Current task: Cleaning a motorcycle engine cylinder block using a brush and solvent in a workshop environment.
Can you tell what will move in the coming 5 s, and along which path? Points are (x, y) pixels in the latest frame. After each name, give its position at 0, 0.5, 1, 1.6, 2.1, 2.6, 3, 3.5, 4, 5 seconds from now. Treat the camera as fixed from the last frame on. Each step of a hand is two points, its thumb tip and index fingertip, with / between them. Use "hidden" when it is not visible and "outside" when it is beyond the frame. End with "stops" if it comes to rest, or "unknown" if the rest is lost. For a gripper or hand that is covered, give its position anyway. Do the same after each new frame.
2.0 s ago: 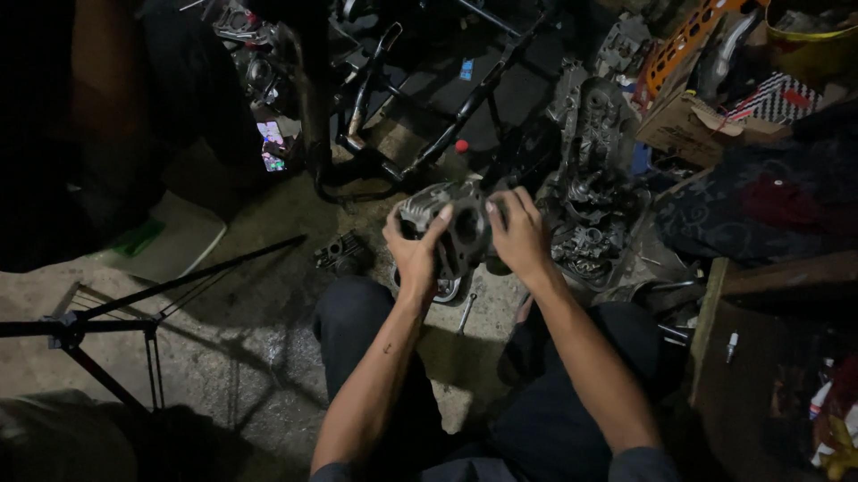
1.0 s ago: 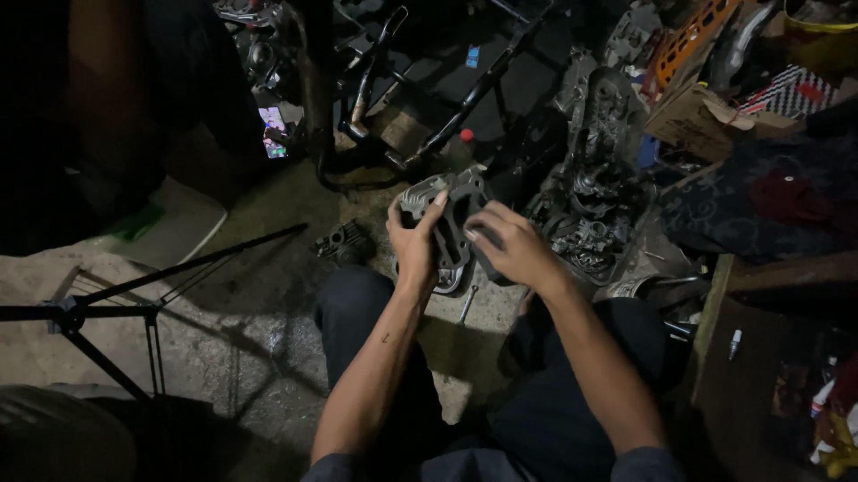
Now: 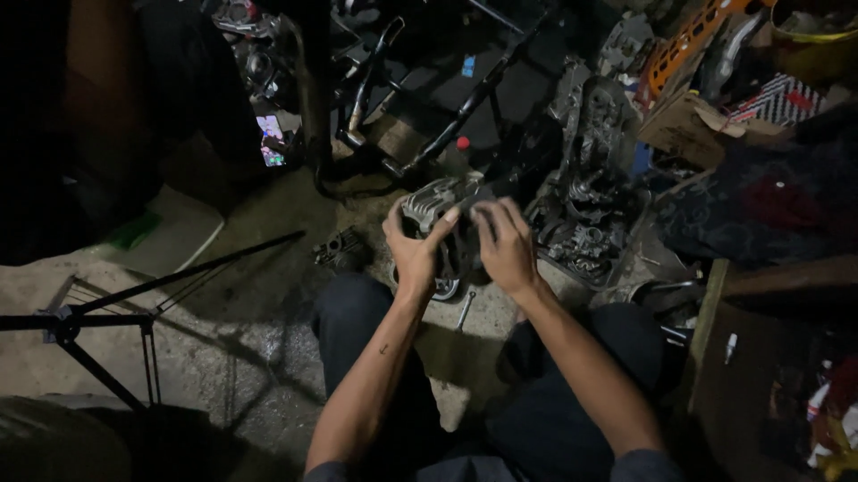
silver finned engine cylinder head: (441, 224) (448, 215) (470, 225) (487, 234) (481, 237) (479, 213) (478, 212) (467, 214) stops
dark grey rag: (480, 222) (503, 241) (503, 261) (528, 274) (526, 260) (540, 244) (534, 223) (479, 234) stops
left hand: (455, 215)/(410, 199) (475, 226)/(417, 192) (492, 246)/(449, 193) (462, 217)/(456, 182) (442, 214)/(448, 216) (449, 221)/(458, 208) (455, 225)/(453, 217) (456, 216)/(446, 217) (470, 220)/(446, 227) (467, 224)/(462, 224)
right hand: (479, 210)/(474, 209) (505, 198)/(498, 203) (517, 205)/(508, 211) (510, 239)/(526, 264) (495, 264)/(512, 261) (519, 251)/(536, 214) (516, 223)/(526, 198) (460, 235)/(478, 219) (503, 191)/(493, 222) (477, 201)/(488, 217)

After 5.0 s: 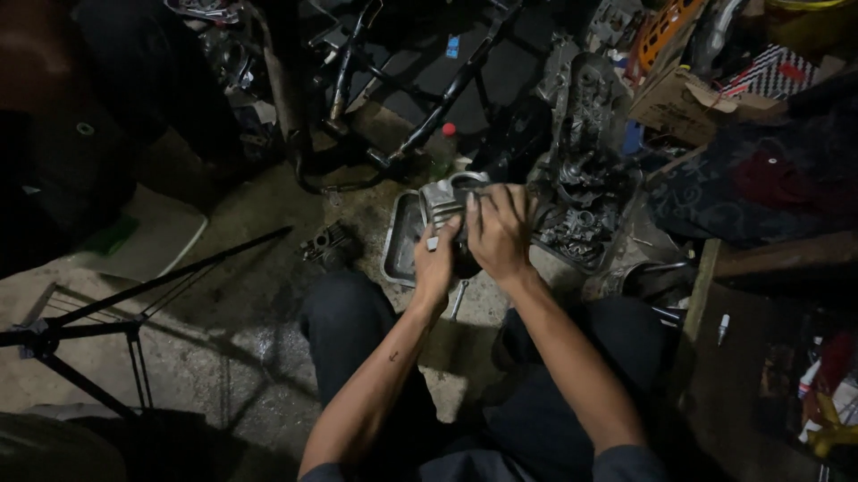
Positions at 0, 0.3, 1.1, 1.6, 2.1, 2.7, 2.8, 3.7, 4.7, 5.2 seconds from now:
silver finned engine cylinder head: (459, 210) (458, 210) (458, 211) (474, 222) (471, 224) (454, 209) (451, 206) (426, 206) (427, 209) (433, 205)
dark grey rag: (472, 234) (475, 230) (472, 236) (493, 233) (486, 236) (512, 219) (513, 212) (474, 232) (470, 267) (473, 285)
left hand: (459, 219)/(455, 217) (467, 218)/(443, 217) (455, 220)/(438, 225) (439, 210)/(418, 231) (471, 224)/(436, 214) (451, 216)/(417, 209) (445, 215)/(414, 210) (441, 198)/(379, 195) (462, 234)/(386, 173) (472, 235)/(394, 171)
right hand: (468, 195)/(480, 211) (484, 185)/(485, 218) (466, 201)/(478, 218) (503, 196)/(495, 218) (487, 216)/(485, 227) (547, 191)/(525, 209) (534, 201)/(515, 200) (481, 243)/(464, 226) (475, 266)/(482, 273) (489, 258)/(480, 258)

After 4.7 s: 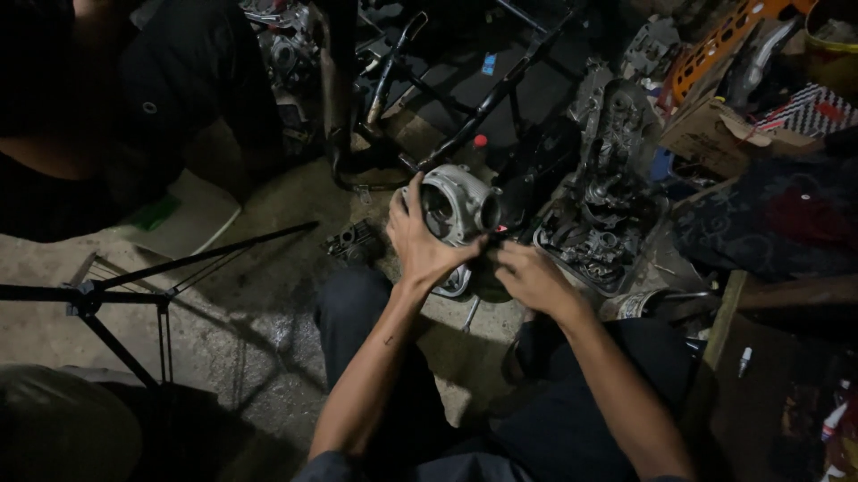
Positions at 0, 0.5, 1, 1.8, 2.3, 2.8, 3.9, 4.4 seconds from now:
silver finned engine cylinder head: (454, 209) (462, 205) (461, 203) (473, 203) (478, 209) (457, 198) stops
dark grey rag: (491, 270) (491, 289) (498, 268) (479, 300) (508, 275) (551, 256) (551, 235) (565, 236)
left hand: (487, 236)/(418, 171) (498, 237)/(427, 169) (487, 241)/(414, 171) (504, 244)/(426, 181) (498, 252)/(432, 172) (470, 218)/(412, 176) (442, 202)/(413, 192) (401, 182)/(453, 180)
right hand: (495, 270)/(502, 277) (508, 263)/(499, 264) (497, 263)/(500, 283) (513, 265)/(507, 254) (513, 279)/(521, 286) (572, 243)/(567, 226) (576, 224)/(562, 209) (592, 231)/(584, 209)

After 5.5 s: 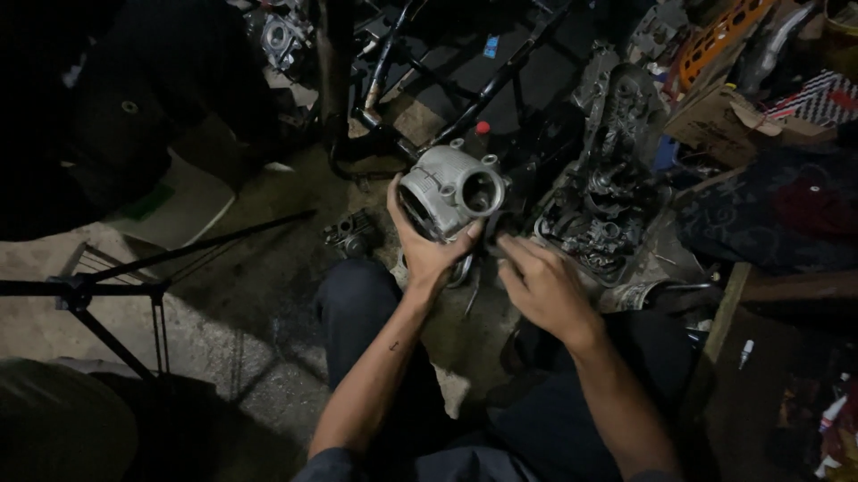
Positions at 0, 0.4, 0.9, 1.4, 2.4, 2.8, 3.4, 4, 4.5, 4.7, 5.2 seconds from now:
silver finned engine cylinder head: (450, 195) (452, 193) (451, 190) (440, 194) (435, 200) (435, 199) (443, 197) (462, 238) (461, 225) (467, 219) (455, 202)
dark grey rag: (503, 241) (477, 291) (492, 238) (529, 239) (517, 222) (515, 238) (512, 249) (531, 271) (520, 277) (515, 273) (514, 265)
left hand: (482, 227)/(398, 173) (492, 233)/(394, 172) (467, 220)/(397, 169) (404, 180)/(418, 179) (368, 199)/(431, 203) (386, 204)/(421, 194) (376, 186)/(423, 192) (394, 236)/(435, 220) (387, 214)/(468, 210) (399, 204)/(474, 207) (386, 193)/(452, 181)
right hand: (504, 260)/(498, 234) (506, 255)/(500, 238) (494, 256)/(487, 238) (577, 226)/(560, 200) (535, 207)/(524, 196) (543, 215)/(528, 202) (538, 216)/(522, 200) (560, 278)/(517, 212) (533, 233)/(510, 228) (537, 217)/(515, 207) (524, 219)/(515, 206)

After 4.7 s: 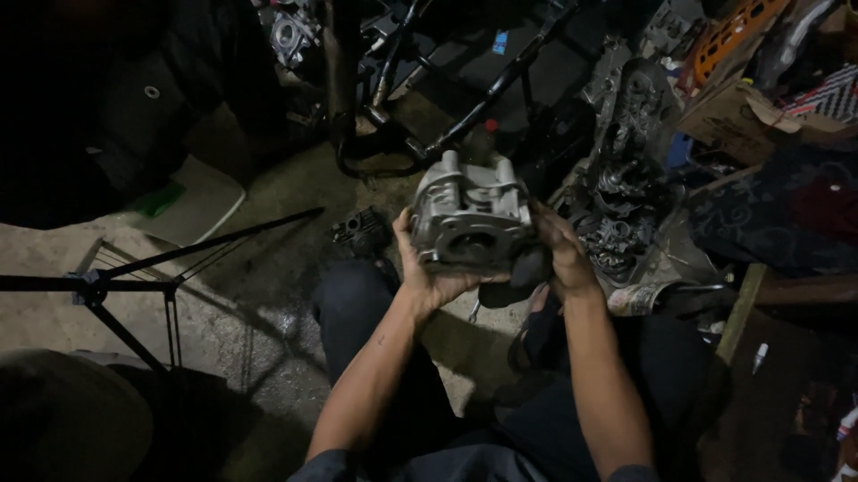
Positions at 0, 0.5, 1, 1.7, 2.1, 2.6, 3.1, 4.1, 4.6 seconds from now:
silver finned engine cylinder head: (472, 218) (459, 201) (460, 203) (458, 203) (455, 202) (453, 202) (455, 199) (462, 198) (463, 201)
dark grey rag: (520, 273) (519, 264) (504, 239) (498, 242) (497, 242) (496, 242) (495, 239) (501, 248) (499, 238)
left hand: (404, 203)/(480, 207) (390, 192)/(457, 180) (409, 206)/(446, 200) (418, 204)/(447, 199) (416, 203)/(441, 197) (414, 203)/(437, 199) (415, 205)/(441, 200) (410, 217)/(440, 191) (410, 208)/(435, 199)
right hand: (542, 217)/(521, 206) (529, 218)/(521, 205) (494, 228)/(502, 217) (489, 224)/(500, 224) (485, 226)/(497, 222) (484, 230)/(492, 225) (481, 230)/(495, 223) (484, 232)/(497, 223) (488, 224)/(496, 223)

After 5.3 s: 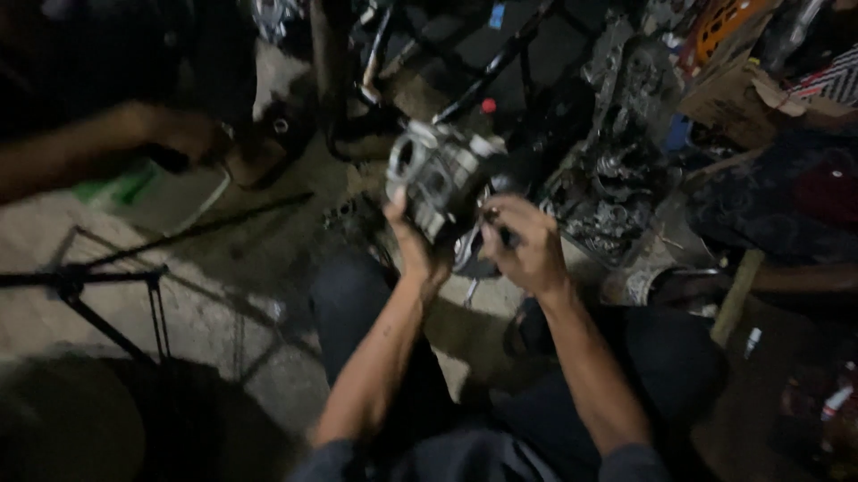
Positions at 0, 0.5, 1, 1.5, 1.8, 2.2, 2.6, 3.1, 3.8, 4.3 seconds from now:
silver finned engine cylinder head: (441, 181) (430, 180) (425, 183) (401, 188) (394, 189) (405, 188) (411, 188) (434, 191) stops
dark grey rag: (493, 248) (511, 252) (508, 258) (498, 268) (479, 302) (477, 285) (498, 260) (521, 209) (528, 225) (503, 278)
left hand: (396, 172)/(431, 170) (354, 181)/(424, 174) (354, 189)/(415, 174) (336, 199)/(392, 182) (321, 196)/(385, 191) (334, 198)/(400, 188) (335, 192)/(409, 189) (356, 186)/(430, 168) (371, 192)/(413, 183) (378, 170)/(406, 188)
right hand: (475, 226)/(488, 230) (528, 214)/(522, 226) (516, 218)/(516, 213) (494, 238)/(496, 247) (471, 262)/(478, 271) (470, 249)/(475, 247) (499, 225)/(491, 228) (528, 214)/(540, 183) (548, 206)/(557, 200) (506, 260)/(511, 256)

